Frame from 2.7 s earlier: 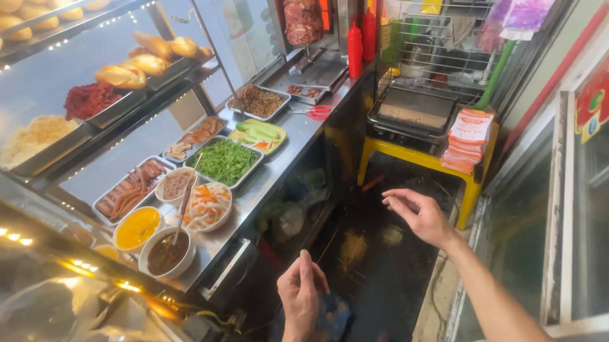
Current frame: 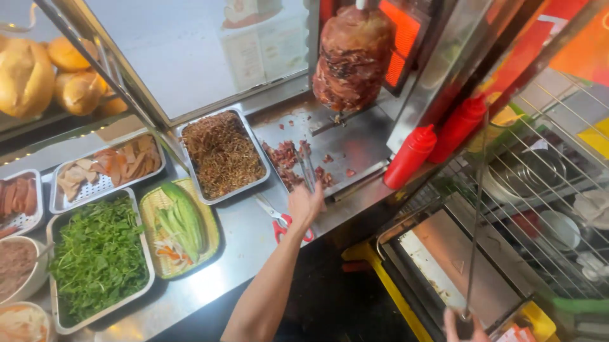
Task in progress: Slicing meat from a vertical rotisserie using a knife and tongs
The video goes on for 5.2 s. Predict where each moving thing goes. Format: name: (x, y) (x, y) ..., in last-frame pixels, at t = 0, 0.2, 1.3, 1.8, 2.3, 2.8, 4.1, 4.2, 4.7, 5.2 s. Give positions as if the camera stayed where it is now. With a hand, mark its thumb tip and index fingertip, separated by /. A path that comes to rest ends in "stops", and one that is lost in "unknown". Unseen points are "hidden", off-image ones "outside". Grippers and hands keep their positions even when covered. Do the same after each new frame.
metal tongs: (307, 171) (310, 152) (317, 70) (311, 76) (306, 89) (308, 100) (307, 137) (310, 115) (311, 75) (311, 75)
long carving knife: (476, 223) (393, 117) (348, 47) (332, 37) (353, 90) (338, 78) (365, 95) (377, 74) (361, 58) (335, 36)
left hand: (320, 183)/(311, 193) (317, 174)/(315, 177) (325, 102)/(331, 96) (322, 111)/(327, 105) (321, 122)/(326, 118) (324, 134)/(329, 130) (316, 163)/(314, 163) (320, 148)/(320, 144) (322, 112)/(322, 105) (324, 111)/(325, 104)
right hand: (436, 316)/(450, 310) (399, 235)/(405, 227) (367, 124)/(374, 97) (341, 92)/(348, 60) (372, 170)/(382, 143) (361, 150)/(367, 126) (394, 180)/(405, 148) (395, 154)/(408, 124) (377, 127)/(386, 98) (349, 93)/(357, 61)

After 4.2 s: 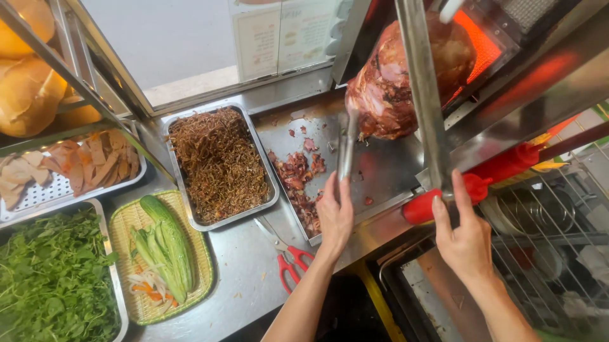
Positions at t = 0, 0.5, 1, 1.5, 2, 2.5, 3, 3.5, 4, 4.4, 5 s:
metal tongs: (347, 152) (359, 105) (358, 101) (345, 113) (351, 139) (343, 143) (339, 148) (347, 130) (350, 104) (350, 105) (350, 119)
long carving knife: (428, 105) (419, 86) (390, 51) (392, 110) (384, 126) (364, 113) (392, 218) (430, 98) (403, 69) (394, 90) (375, 90)
left hand: (344, 181)/(339, 170) (354, 141)/(351, 128) (354, 138)/(353, 125) (345, 146)/(341, 136) (347, 160)/(345, 151) (337, 172)/(341, 160) (334, 173)/(344, 165) (344, 159)/(347, 147) (351, 144)/(350, 131) (349, 144)/(349, 132) (348, 151)/(345, 141)
right hand: (437, 206)/(456, 171) (424, 175)/(442, 142) (394, 125)/(411, 88) (403, 206)/(419, 178) (401, 223)/(414, 195) (389, 201)/(399, 169) (420, 294)/(428, 259) (434, 205)/(455, 172) (403, 149)/(420, 114) (397, 177)/(412, 146) (386, 170)/(401, 140)

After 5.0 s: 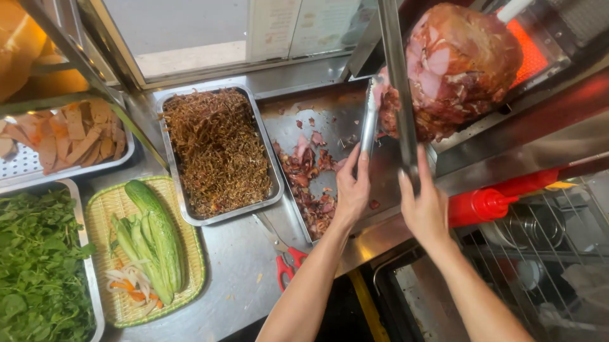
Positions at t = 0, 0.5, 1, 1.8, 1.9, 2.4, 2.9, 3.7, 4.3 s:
metal tongs: (369, 120) (348, 140) (362, 144) (344, 164) (341, 174) (383, 109) (377, 109) (368, 133) (349, 146)
long carving knife: (401, 90) (391, 121) (432, 127) (431, 223) (442, 193) (460, 98) (425, 68) (392, 79) (411, 178)
left hand: (365, 154)/(358, 142) (346, 173)/(346, 158) (358, 177)/(355, 162) (337, 187)/(341, 178) (338, 193)/(335, 186) (377, 146)/(366, 132) (373, 151)/(371, 136) (363, 167)/(358, 153) (344, 179)/(339, 165)
right hand: (402, 178)/(421, 148) (414, 227)/(427, 193) (448, 247)/(467, 210) (475, 333)/(483, 293) (472, 312)/(490, 274) (449, 220)/(473, 188) (418, 160)/(442, 125) (396, 167)/(414, 135) (434, 279)/(448, 243)

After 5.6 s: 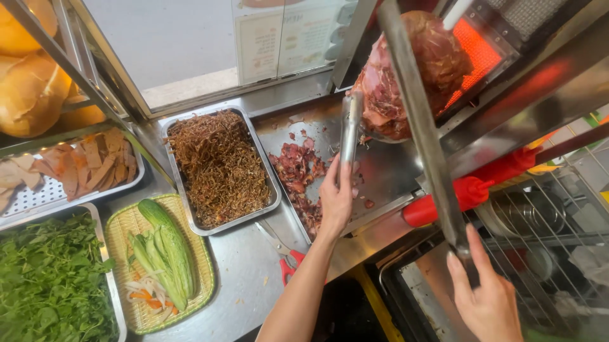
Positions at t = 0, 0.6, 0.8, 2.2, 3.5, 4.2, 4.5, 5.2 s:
metal tongs: (349, 133) (357, 111) (360, 113) (346, 140) (339, 144) (350, 117) (359, 108) (357, 108)
long carving knife: (426, 141) (404, 53) (403, 98) (374, 118) (396, 174) (428, 97) (418, 87) (399, 115)
left hand: (347, 165)/(341, 151) (360, 147)/(357, 133) (356, 145)/(353, 133) (346, 171)/(344, 159) (334, 169)/(343, 166) (348, 149)/(341, 138) (359, 141)/(356, 132) (355, 142)/(353, 131)
right hand: (451, 265)/(471, 225) (408, 138)/(426, 101) (410, 198)/(426, 169) (401, 212)/(411, 185) (432, 258)/(437, 216) (435, 199)/(454, 163) (428, 190)/(447, 156) (409, 217)/(423, 187)

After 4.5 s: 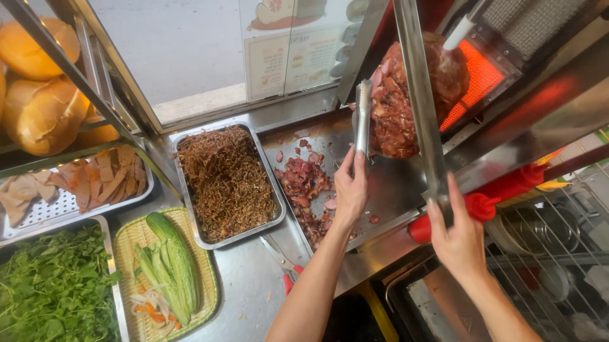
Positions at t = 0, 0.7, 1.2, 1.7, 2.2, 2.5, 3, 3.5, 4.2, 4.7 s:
metal tongs: (363, 123) (362, 123) (360, 137) (354, 145) (344, 157) (344, 158) (351, 163) (342, 187) (371, 124) (370, 123)
long carving knife: (422, 105) (403, 131) (392, 125) (377, 121) (426, 204) (414, 191) (431, 219) (434, 244) (420, 97) (399, 86)
left hand: (363, 156)/(360, 147) (359, 157)/(357, 146) (357, 165)/(355, 157) (350, 176)/(349, 166) (343, 185)/(341, 172) (343, 186)/(342, 172) (349, 192)/(353, 178) (338, 210)/(336, 198) (368, 156)/(364, 144) (366, 158)/(362, 145)
right hand: (432, 207)/(450, 173) (412, 234)/(427, 203) (412, 224)/(427, 197) (401, 197)/(410, 164) (470, 307)/(480, 264) (464, 297)/(470, 248) (496, 339)/(498, 283) outside/(498, 308) (440, 233)/(458, 198) (403, 156)/(419, 119)

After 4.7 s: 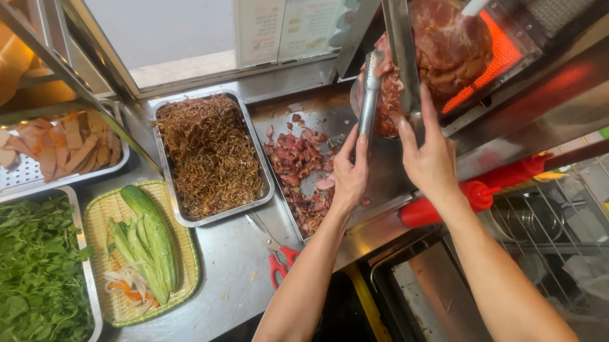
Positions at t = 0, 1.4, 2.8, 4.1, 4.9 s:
metal tongs: (368, 99) (345, 148) (371, 101) (361, 115) (349, 152)
long carving knife: (404, 57) (393, 167) (443, 96) (399, 120) (389, 158)
left hand: (361, 137)/(358, 123) (342, 178)/(339, 163) (365, 143)/(361, 129) (355, 147)/(350, 134) (345, 181)/(344, 167)
right hand: (402, 137)/(423, 96) (412, 257)/(426, 225) (443, 215)/(468, 181) (405, 212)/(422, 185) (400, 244)/(411, 215)

